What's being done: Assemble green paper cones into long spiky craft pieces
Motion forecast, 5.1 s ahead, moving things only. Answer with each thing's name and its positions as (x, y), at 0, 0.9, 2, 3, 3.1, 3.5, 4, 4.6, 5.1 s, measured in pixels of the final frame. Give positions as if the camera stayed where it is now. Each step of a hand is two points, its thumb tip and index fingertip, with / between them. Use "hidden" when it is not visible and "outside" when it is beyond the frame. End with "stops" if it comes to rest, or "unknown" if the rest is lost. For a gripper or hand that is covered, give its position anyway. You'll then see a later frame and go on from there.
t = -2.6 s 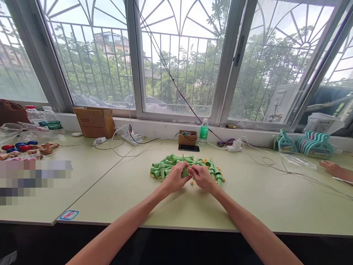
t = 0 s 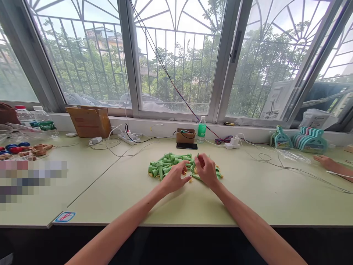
green paper cone: (201, 160) (207, 153) stops
left hand: (191, 177)/(191, 165) (190, 179)/(191, 176) (191, 179)/(190, 179) stops
right hand: (196, 158)/(197, 162) (209, 152)/(206, 152) (213, 150)/(209, 150) (211, 149)/(209, 151) (211, 149)/(208, 149) (210, 151)/(209, 145) (197, 160)/(193, 159) (197, 169)/(190, 169) (196, 169)/(191, 169)

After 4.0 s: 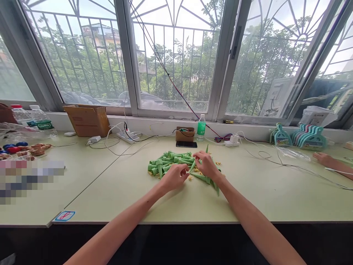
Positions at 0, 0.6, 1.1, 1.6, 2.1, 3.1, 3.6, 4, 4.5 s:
green paper cone: (193, 166) (191, 167) (191, 168) (191, 168) (192, 168) (188, 166) (188, 168) (187, 165) (184, 162)
left hand: (188, 174)/(189, 175) (188, 174)/(188, 176) (188, 174)/(188, 176) (188, 174)/(188, 176) (189, 174)/(188, 177) (188, 170)/(189, 162) (190, 173)/(188, 172) (188, 169)/(185, 172) (185, 165)/(183, 169)
right hand: (196, 159)/(192, 157) (197, 167)/(190, 167) (196, 167)/(190, 168) (196, 167)/(190, 167) (197, 167)/(191, 166) (191, 159)/(190, 161) (191, 160)/(191, 163) (193, 159)/(190, 163) (189, 164)/(188, 166)

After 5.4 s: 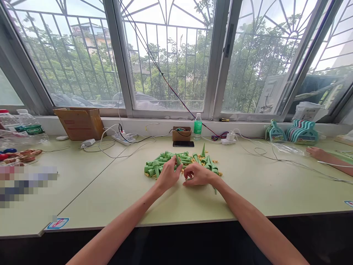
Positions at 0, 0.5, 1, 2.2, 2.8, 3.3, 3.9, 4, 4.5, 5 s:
green paper cone: (178, 160) (177, 161) (179, 160) (180, 162) (180, 162) (182, 164) stops
right hand: (185, 185)/(188, 181) (184, 175)/(188, 177) (190, 161)/(192, 167) (191, 163)/(192, 168) (189, 158)/(189, 162) stops

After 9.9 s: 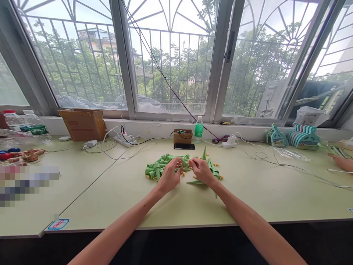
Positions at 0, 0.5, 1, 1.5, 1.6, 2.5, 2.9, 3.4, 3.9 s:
left hand: (183, 167)/(185, 162) (183, 162)/(183, 160) (186, 167)/(183, 161) (178, 159)/(182, 169) (178, 159)/(184, 173) (188, 169)/(186, 162) (185, 166)/(183, 161) (181, 160)/(184, 161) (187, 166)/(185, 160)

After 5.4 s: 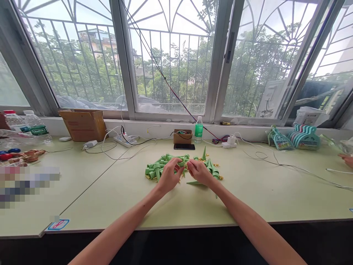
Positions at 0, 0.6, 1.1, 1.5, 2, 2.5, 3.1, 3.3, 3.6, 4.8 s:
left hand: (183, 167)/(183, 164) (185, 167)/(185, 164) (178, 159)/(181, 158) (181, 161)/(183, 159) (180, 161)/(183, 160) (186, 169)/(184, 161) (187, 169)/(183, 156) (182, 162)/(178, 153) (180, 159)/(181, 161) (184, 163)/(183, 164)

